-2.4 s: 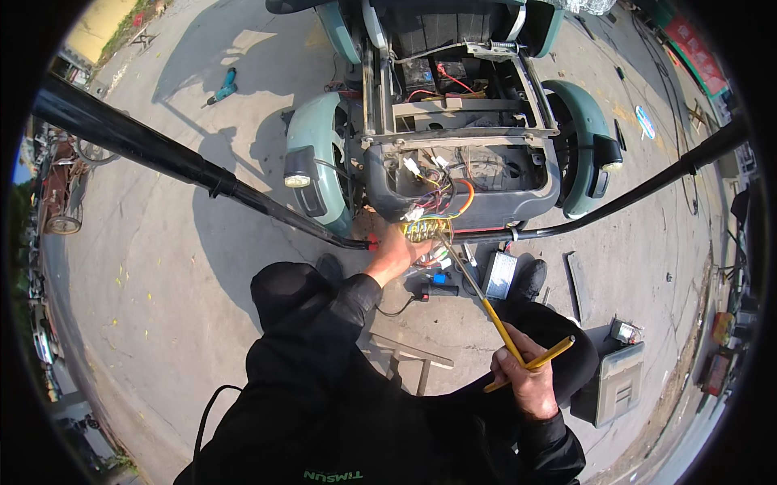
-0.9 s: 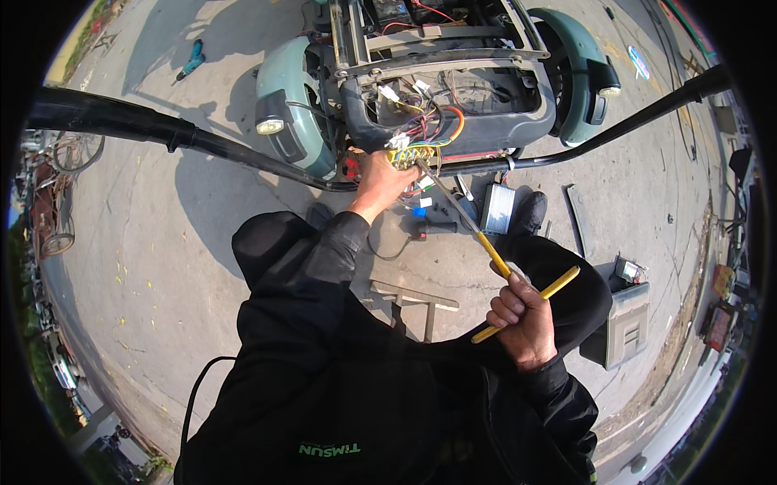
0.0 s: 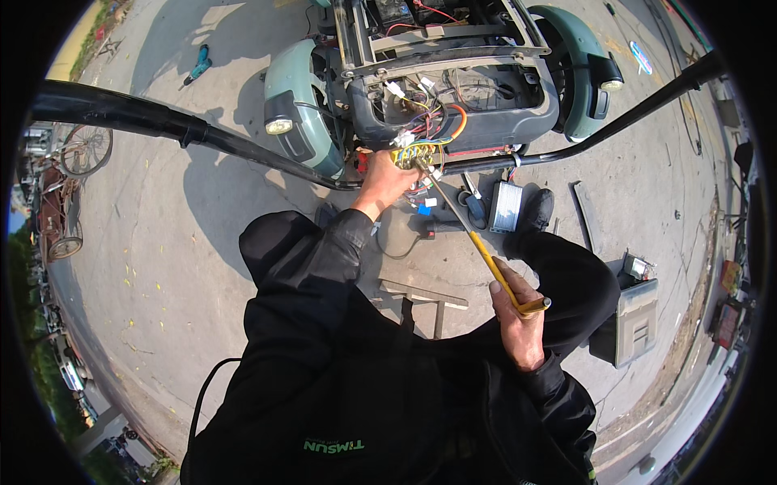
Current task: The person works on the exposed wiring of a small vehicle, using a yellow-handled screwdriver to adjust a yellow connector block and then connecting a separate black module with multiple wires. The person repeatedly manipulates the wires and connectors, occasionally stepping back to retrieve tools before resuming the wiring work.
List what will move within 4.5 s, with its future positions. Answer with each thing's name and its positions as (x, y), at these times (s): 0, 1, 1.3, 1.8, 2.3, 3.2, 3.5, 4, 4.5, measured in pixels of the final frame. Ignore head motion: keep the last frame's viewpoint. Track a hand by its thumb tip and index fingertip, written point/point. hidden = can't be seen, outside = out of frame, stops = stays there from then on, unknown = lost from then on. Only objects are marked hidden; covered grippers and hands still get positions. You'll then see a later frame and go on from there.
yellow T-handle socket wrench: (478, 245) (456, 253) (509, 247) (471, 249) (457, 251) (466, 249) (465, 250) (461, 251) (458, 251)
left hand: (422, 166)/(421, 157) (416, 166)/(415, 161) (427, 170)/(423, 156) (425, 170)/(424, 154) (419, 167)/(417, 158) (421, 174)/(420, 159) (421, 172)/(421, 161) (418, 167)/(411, 165) (411, 166)/(404, 152)
right hand: (491, 286)/(495, 263) (481, 296)/(473, 262) (520, 294)/(526, 262) (489, 286)/(486, 266) (487, 294)/(478, 261) (485, 289)/(482, 268) (481, 288)/(483, 264) (473, 293)/(475, 264) (478, 322)/(465, 268)

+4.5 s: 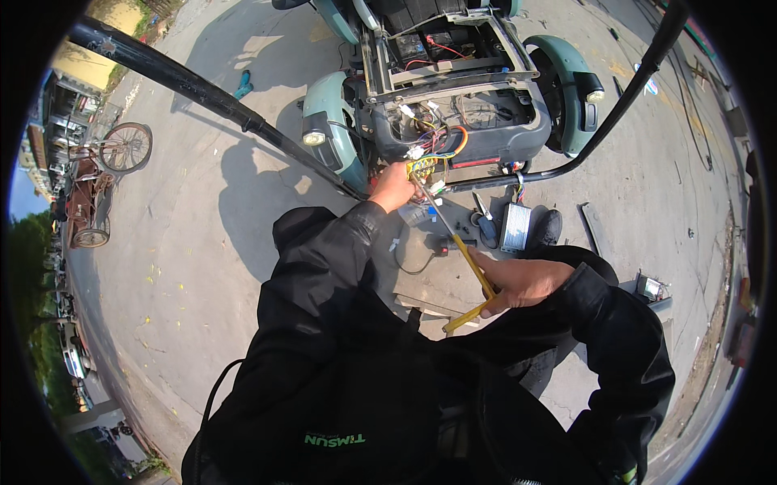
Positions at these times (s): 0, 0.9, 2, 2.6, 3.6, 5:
yellow T-handle socket wrench: (460, 245) (483, 222) (467, 223) (474, 282) (450, 250) (450, 250)
right hand: (477, 308)/(466, 261) (501, 234)/(507, 231) (474, 240)/(481, 234) (482, 293)/(484, 295) (443, 181)/(437, 180) (420, 178)/(430, 168)

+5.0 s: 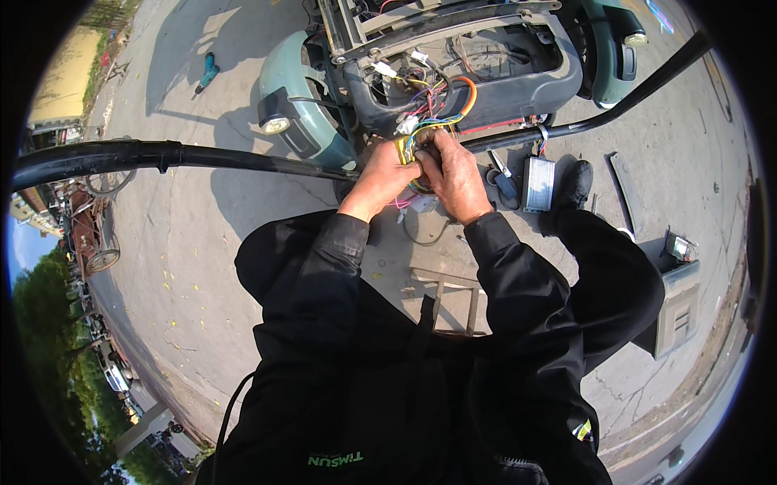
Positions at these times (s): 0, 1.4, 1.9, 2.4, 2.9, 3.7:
left hand: (420, 165)/(428, 152) (412, 127)/(428, 137) stops

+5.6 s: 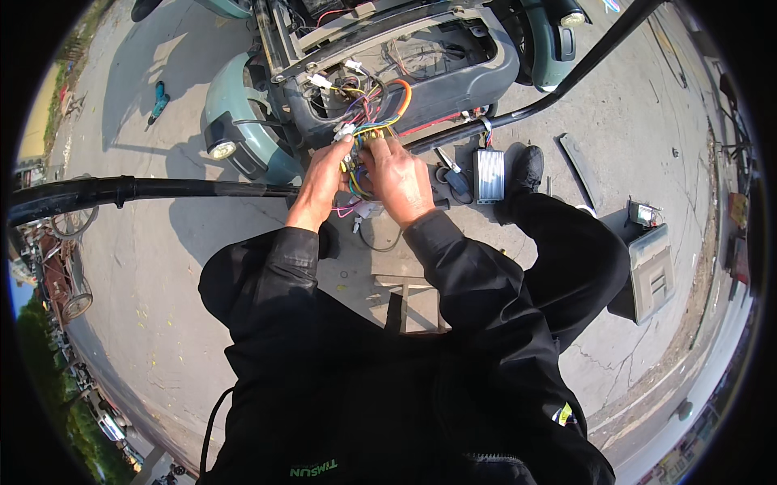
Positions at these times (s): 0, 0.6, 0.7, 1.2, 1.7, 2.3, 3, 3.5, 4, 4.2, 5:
right hand: (367, 158)/(373, 151) (361, 164)/(371, 151) (360, 164)/(373, 148) (369, 156)/(374, 147) (374, 156)/(375, 148) (374, 157)/(374, 145) (376, 154)/(375, 146) (372, 157)/(375, 146) (437, 115)/(418, 125) (380, 146)/(392, 142) (375, 150)/(382, 141)

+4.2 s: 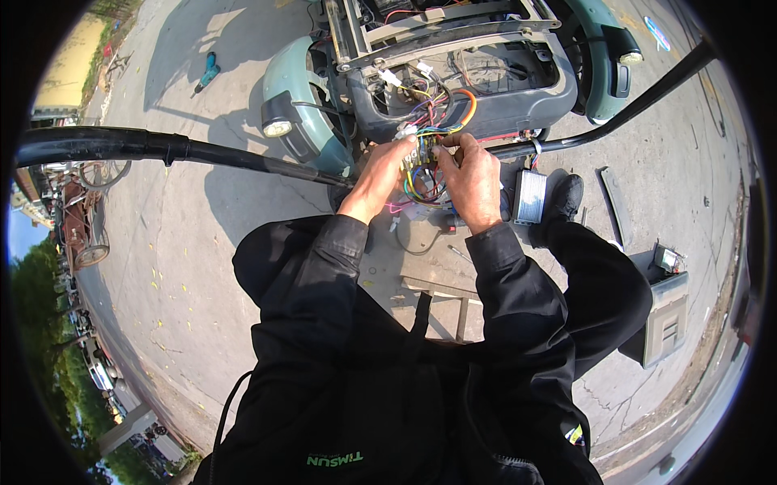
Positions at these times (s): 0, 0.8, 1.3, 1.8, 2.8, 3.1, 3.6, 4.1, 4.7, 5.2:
right hand: (437, 152)/(449, 149) (432, 155)/(439, 147) (434, 155)/(442, 150) (433, 158)/(439, 146) (436, 160)/(440, 151) (432, 159)/(441, 145) (442, 161)/(446, 144) (462, 144)/(465, 137) (450, 152)/(456, 158) (441, 152)/(451, 146)

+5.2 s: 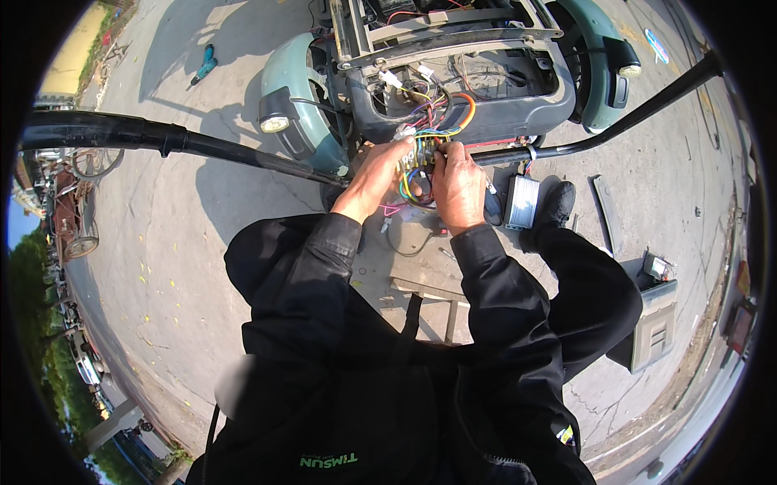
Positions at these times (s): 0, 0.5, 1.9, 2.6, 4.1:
right hand: (438, 154)/(447, 149) (443, 155)/(448, 154) (442, 156)/(448, 153) (439, 156)/(445, 156) (461, 208)/(455, 210)

